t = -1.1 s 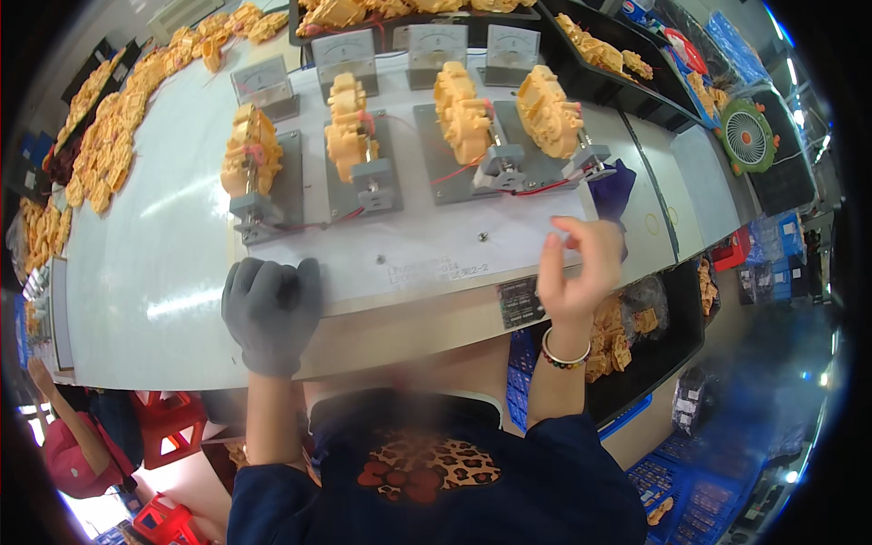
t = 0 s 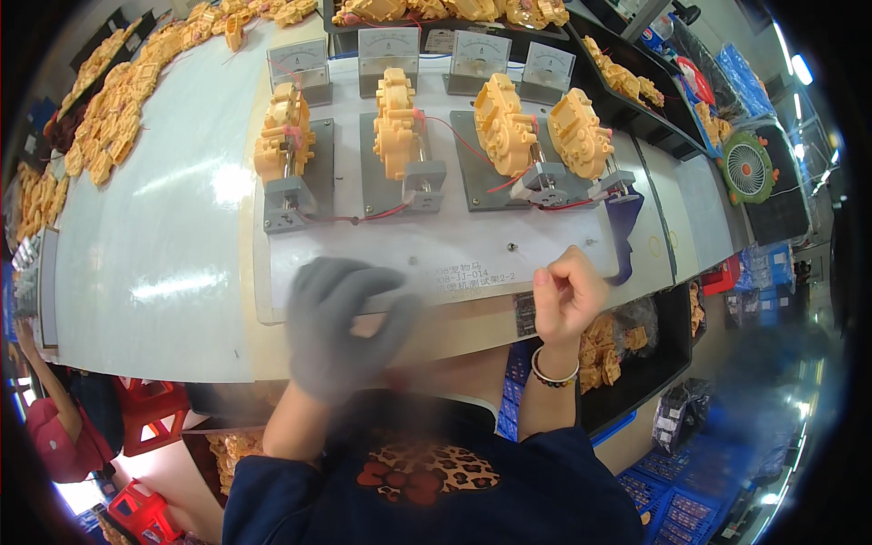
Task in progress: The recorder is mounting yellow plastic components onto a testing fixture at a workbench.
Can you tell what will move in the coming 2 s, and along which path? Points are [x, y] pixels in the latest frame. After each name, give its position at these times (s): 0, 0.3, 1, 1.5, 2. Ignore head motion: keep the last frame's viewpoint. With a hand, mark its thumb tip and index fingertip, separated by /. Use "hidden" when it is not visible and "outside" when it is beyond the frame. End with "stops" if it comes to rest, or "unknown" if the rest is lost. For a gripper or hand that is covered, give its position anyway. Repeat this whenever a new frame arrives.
left hand: [395, 286]/[384, 272] [333, 277]/[325, 278] [324, 260]/[322, 266] stops
right hand: [534, 268]/[548, 285] [550, 269]/[558, 286] [659, 155]/[604, 135] [665, 163]/[609, 138] [603, 169]/[607, 140]

